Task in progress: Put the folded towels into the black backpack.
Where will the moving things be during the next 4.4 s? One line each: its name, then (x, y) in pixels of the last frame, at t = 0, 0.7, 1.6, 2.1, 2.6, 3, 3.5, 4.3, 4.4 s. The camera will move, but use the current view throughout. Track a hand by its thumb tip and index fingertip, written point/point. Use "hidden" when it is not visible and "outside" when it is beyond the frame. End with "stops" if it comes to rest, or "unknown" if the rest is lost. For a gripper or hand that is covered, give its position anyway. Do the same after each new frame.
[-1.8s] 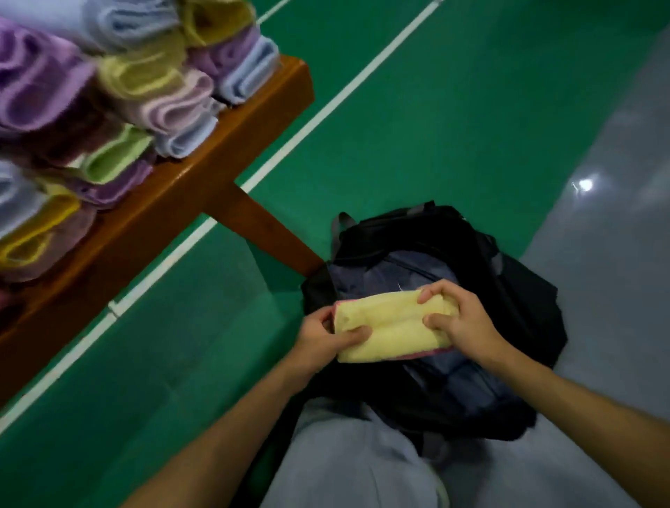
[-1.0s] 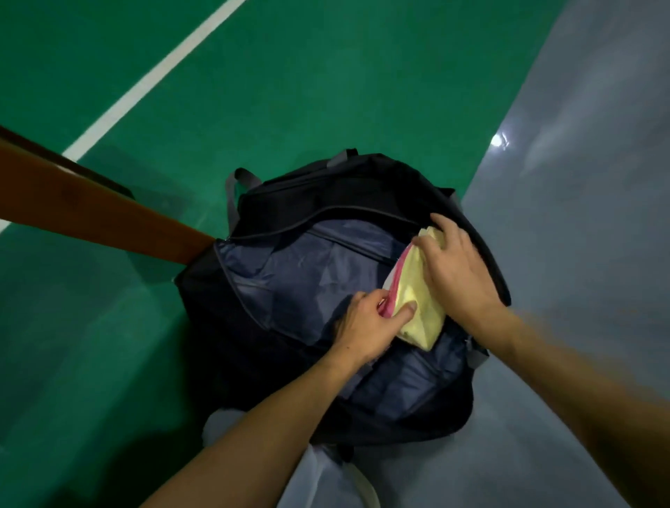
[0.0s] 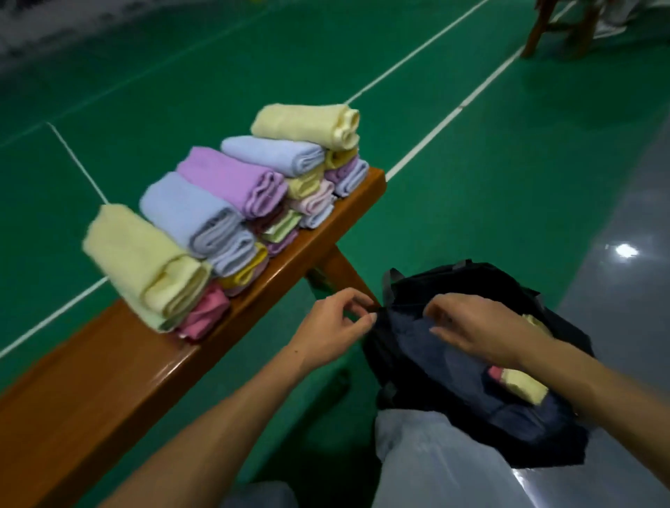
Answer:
yellow, green and pink towel stack: (152, 270) (131, 271) (128, 296) (158, 319) (377, 325) (447, 339) (492, 328) (474, 335) (474, 335)
left hand: (374, 314)/(372, 306) (92, 281)/(73, 279) (106, 286)/(112, 281) (94, 312)/(105, 319) (344, 361)/(322, 334) (428, 361)/(405, 353) (498, 363)/(468, 346) (391, 287)/(383, 277) (350, 283)/(344, 271)
right hand: (429, 329)/(426, 312) (137, 325)/(184, 287) (122, 299)/(196, 302) (182, 319)/(230, 298) (415, 314)/(418, 287) (467, 324)/(464, 316) (512, 319)/(516, 307) (409, 289)/(413, 267) (370, 288)/(373, 263)

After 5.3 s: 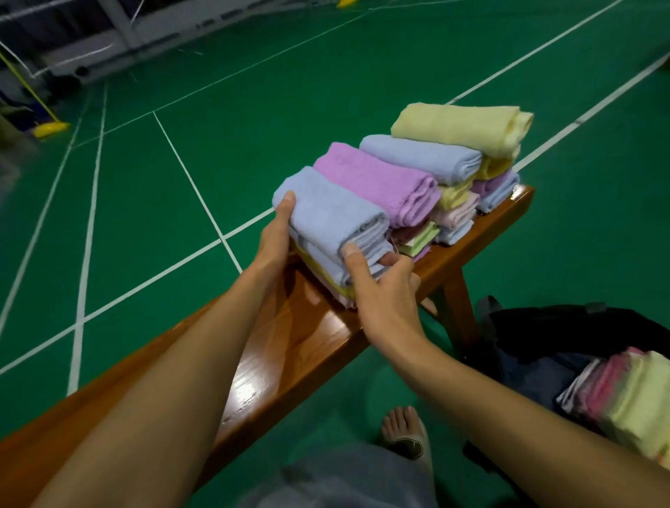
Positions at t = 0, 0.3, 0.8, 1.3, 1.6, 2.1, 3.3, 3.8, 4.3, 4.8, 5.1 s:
blue and mustard towel stack: (333, 228) (323, 244) (353, 275) (562, 345) (584, 389) (581, 361) (619, 357) stops
purple-topped towel stack: (382, 196) (382, 196) (382, 196) (382, 196) (382, 196) (382, 196) (382, 196) (382, 196) (371, 199) (363, 208) (386, 229)
left hand: (297, 192)/(312, 214) (287, 218)/(290, 230) (306, 252)/(307, 263) (529, 362)/(483, 333) (554, 414)/(515, 371) (570, 392)/(537, 365) (513, 322)/(508, 325) (334, 215)/(333, 221) (332, 163)/(341, 183) (328, 178)/(332, 192) (355, 214)/(345, 214)
right hand: (353, 244)/(381, 253) (349, 243)/(381, 263) (394, 270)/(403, 292) (598, 341)/(583, 333) (620, 386)/(603, 375) (597, 346)/(597, 340) (557, 340)/(559, 315) (420, 243)/(443, 220) (401, 195)/(433, 213) (395, 193)/(445, 218) (429, 215)/(451, 243)

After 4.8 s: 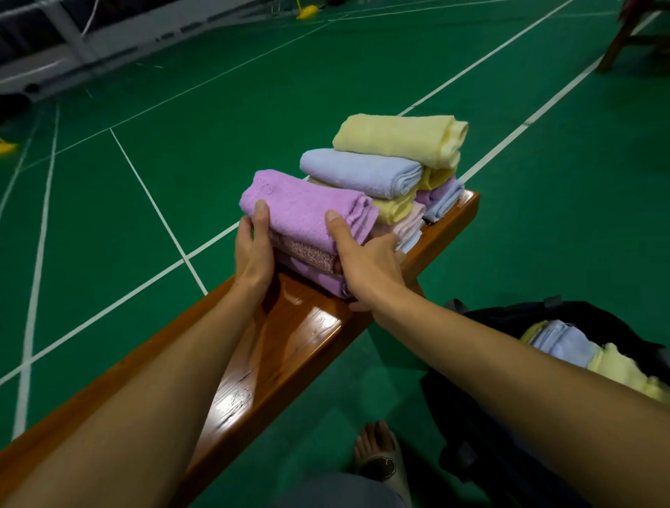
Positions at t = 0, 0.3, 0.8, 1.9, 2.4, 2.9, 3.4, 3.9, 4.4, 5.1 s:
purple-topped towel stack: (308, 225) (333, 247) (500, 312) (608, 471) (596, 463) stops
blue, yellow and pink towel stack: (368, 186) (368, 186) (368, 186) (368, 186) (368, 186) (368, 186) (361, 197) (359, 204) (364, 219) (524, 289)
left hand: (261, 198)/(273, 210) (292, 235)/(284, 234) (457, 307)/(428, 296) (580, 442)/(536, 429) (525, 365)/(509, 359) (393, 256)/(387, 256) (316, 141)/(320, 176) (313, 158)/(312, 185) (323, 178)/(322, 209) (484, 252)/(450, 252)
right hand: (329, 211)/(391, 231) (364, 232)/(397, 256) (543, 329)/(526, 319) (652, 497)/outside (622, 413)/(636, 399) (459, 283)/(473, 267) (398, 151)/(428, 193) (385, 177)/(399, 206) (397, 192)/(425, 227) (556, 314)/(547, 315)

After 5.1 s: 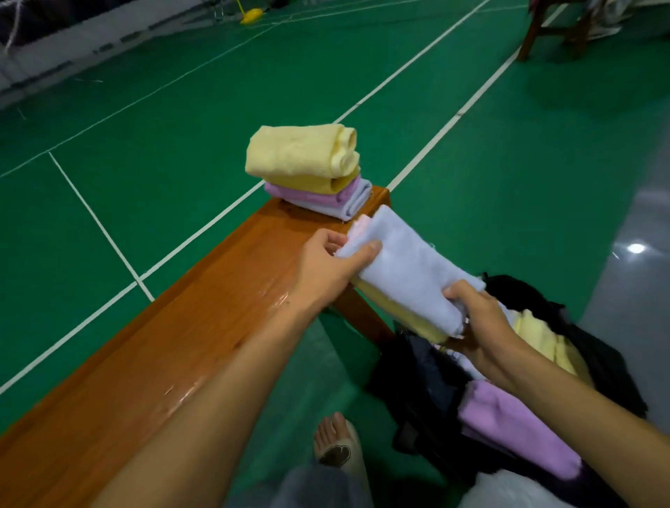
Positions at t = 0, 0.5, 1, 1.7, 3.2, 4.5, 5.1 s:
blue, yellow and pink towel stack: (408, 274) (436, 363) (431, 371) (433, 374) (440, 368) stops
yellow, purple and blue towel stack: (307, 170) (307, 170) (307, 170) (307, 170) (312, 176) (477, 346) (484, 333)
left hand: (374, 245)/(351, 248) (426, 332)/(423, 334) (431, 351)/(409, 342) (415, 346)/(408, 337) (299, 157)/(282, 161) (486, 318)/(481, 291) (457, 303)/(449, 295)
right hand: (439, 293)/(435, 295) (456, 371)/(453, 372) (450, 369)/(446, 354) (428, 363)/(430, 336) (337, 164)/(346, 168) (502, 327)/(484, 317) (493, 325)/(484, 322)

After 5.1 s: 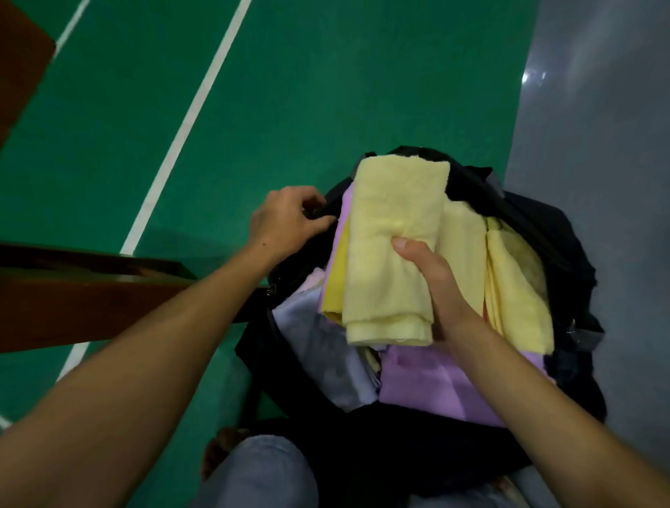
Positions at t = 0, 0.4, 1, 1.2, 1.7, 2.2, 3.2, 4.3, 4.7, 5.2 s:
yellow, purple and blue towel stack: (387, 251) (344, 210) (325, 245) (323, 246) (330, 249) stops
black bag with gray handles: (424, 319) (424, 319) (423, 303) (422, 304) (409, 308) (409, 308) (409, 308) (408, 310) (426, 302) (411, 293)
left hand: (337, 217)/(325, 207) (284, 177)/(284, 194) (281, 162)/(281, 175) (283, 160)/(286, 173) (295, 183)/(285, 166) (388, 353)/(394, 314) (434, 273)/(447, 240) (383, 467)/(383, 417) (414, 460)/(398, 417) (398, 277)/(387, 270)
right hand: (393, 246)/(382, 238) (344, 218)/(342, 210) (321, 252)/(377, 208) (312, 273)/(324, 213) (338, 279)/(347, 239) (436, 369)/(426, 319) (456, 309)/(454, 264) (455, 467)/(442, 423) (494, 489)/(501, 448) (433, 331)/(444, 296)

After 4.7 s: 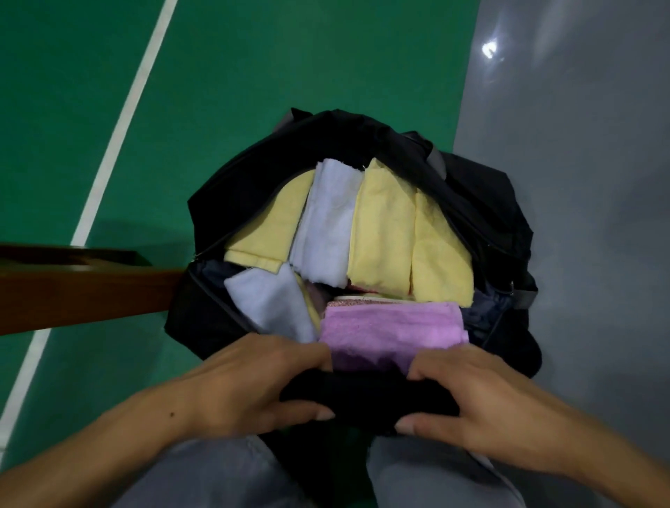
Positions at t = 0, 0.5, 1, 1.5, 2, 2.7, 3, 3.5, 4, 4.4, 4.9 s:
black bag with gray handles: (356, 272) (350, 266) (352, 264) (348, 273) (347, 271) (339, 264) (346, 261) (363, 265) (372, 264) (381, 262) (380, 266)
left hand: (337, 416)/(327, 380) (334, 251)/(326, 245) (276, 128)/(275, 148) (223, 182)/(222, 217) (350, 304)/(344, 284) (556, 357)/(522, 339) (557, 378)/(519, 350) (614, 395)/(560, 349) (553, 315)/(565, 290) (571, 282)/(578, 279) (486, 260)/(474, 255)
right hand: (402, 433)/(416, 399) (372, 300)/(384, 266) (369, 300)/(371, 249) (370, 300)/(380, 266) (421, 339)/(419, 285) (541, 317)/(536, 299) (528, 306)/(520, 297) (579, 303)/(570, 313) (612, 304)/(579, 302) (558, 300)/(558, 282) (552, 294)/(555, 292)

